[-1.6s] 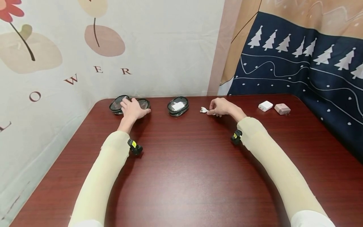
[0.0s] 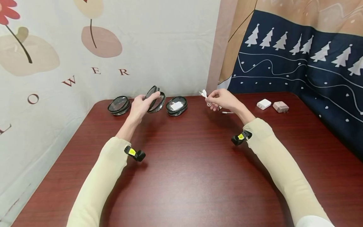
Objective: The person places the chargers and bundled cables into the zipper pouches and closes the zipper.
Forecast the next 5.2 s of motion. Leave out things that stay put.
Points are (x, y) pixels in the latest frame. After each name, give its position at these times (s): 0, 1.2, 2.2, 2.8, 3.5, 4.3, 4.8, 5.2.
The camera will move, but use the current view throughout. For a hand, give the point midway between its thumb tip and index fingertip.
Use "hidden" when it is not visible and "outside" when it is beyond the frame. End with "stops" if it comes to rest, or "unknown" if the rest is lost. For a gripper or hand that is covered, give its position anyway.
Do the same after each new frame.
clear zipper pouch with black trim: (155, 100) (182, 106) (192, 112) (192, 111) (194, 114) (192, 114) stops
bundled white cable: (206, 99) (193, 103) (193, 118) (192, 116) (193, 119) (192, 119) stops
white charger: (264, 104) (264, 104) (264, 104) (264, 104) (264, 104) (263, 104) (264, 105) (256, 95)
left hand: (150, 97) (179, 104) (188, 107) (187, 106) (188, 109) (187, 112) (187, 112) (185, 109)
right hand: (202, 101) (190, 106) (191, 114) (195, 106) (228, 92) (259, 101) (262, 107) (255, 94)

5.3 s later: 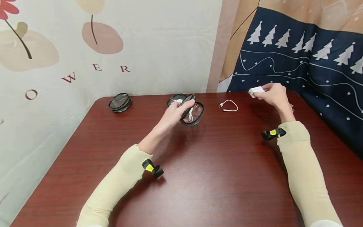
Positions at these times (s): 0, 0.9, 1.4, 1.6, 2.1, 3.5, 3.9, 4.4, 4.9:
clear zipper pouch with black trim: (192, 111) (192, 110) (194, 111) (195, 112) (196, 110) (195, 109) (193, 110) (198, 123) (198, 132)
bundled white cable: (191, 115) (191, 114) (194, 116) (196, 119) (198, 120) hidden hidden hidden hidden
white charger: (256, 91) (219, 93) (204, 105) (201, 111) (202, 110) (197, 105) (193, 107) (200, 122) (200, 130)
left hand: (186, 107) (186, 106) (191, 106) (194, 107) (194, 103) (192, 107) (191, 109) (195, 124) (195, 132)
right hand: (254, 91) (218, 94) (201, 107) (198, 111) (198, 111) (198, 105) (200, 99) (198, 104) (201, 117)

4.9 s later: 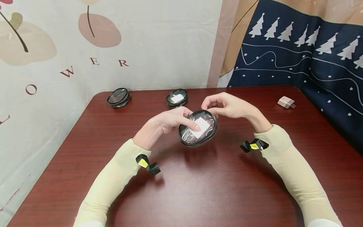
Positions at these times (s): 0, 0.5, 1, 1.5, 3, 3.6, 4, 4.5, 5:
clear zipper pouch with black trim: (198, 128) (197, 129) (187, 113) (183, 103) (186, 95) (180, 92) (182, 93) (179, 92) (181, 95)
white charger: (200, 127) (198, 128) (190, 111) (185, 100) (185, 94) (180, 91) stops
left hand: (194, 128) (194, 129) (184, 112) (180, 100) (179, 91) (174, 88) stops
right hand: (201, 113) (199, 112) (205, 105) (197, 112) (206, 94) (193, 103) (189, 106) (191, 101) (190, 91)

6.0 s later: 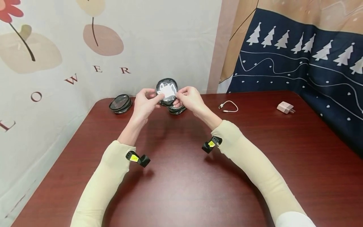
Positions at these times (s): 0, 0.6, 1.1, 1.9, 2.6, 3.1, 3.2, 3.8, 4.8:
clear zipper pouch with black trim: (167, 92) (156, 96) (152, 101) (150, 105) stops
white charger: (167, 93) (157, 96) (152, 101) (151, 105) stops
left hand: (155, 93) (144, 97) (138, 103) (136, 104) (130, 99) (120, 96) (119, 97) (117, 99) (115, 104)
right hand: (171, 94) (158, 98) (151, 104) (150, 107) (167, 96) (186, 95) (189, 95) (215, 104) (225, 111)

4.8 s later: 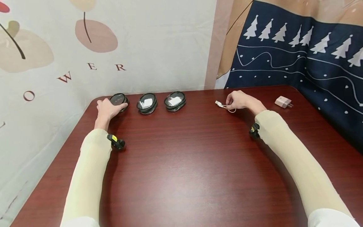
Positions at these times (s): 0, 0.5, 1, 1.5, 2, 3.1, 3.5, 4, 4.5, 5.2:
clear zipper pouch with black trim: (119, 103) (120, 102) (127, 95) (138, 94) (153, 97) (186, 106) stops
looped white cable: (226, 107) (228, 108) (226, 105) (224, 102) (217, 100) (194, 101) (191, 106) (190, 112) (189, 112) (191, 109)
left hand: (111, 102) (112, 99) (120, 93) (130, 91) (145, 93) (179, 102) (178, 100) stops
right hand: (223, 107) (224, 109) (221, 105) (219, 101) (212, 100) (191, 102) (189, 104) (188, 109) (188, 105) (200, 93)

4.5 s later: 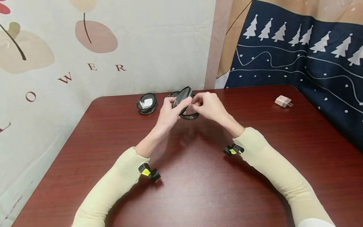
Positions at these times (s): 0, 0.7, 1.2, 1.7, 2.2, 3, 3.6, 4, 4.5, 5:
pink charger: (283, 102) (283, 102) (283, 102) hidden hidden (280, 94) (261, 79) (241, 80) (219, 90) (205, 100)
right hand: (188, 105) (199, 93) (231, 82) (259, 85) (276, 95) (277, 94) (256, 77) (234, 81) (211, 93) (199, 103)

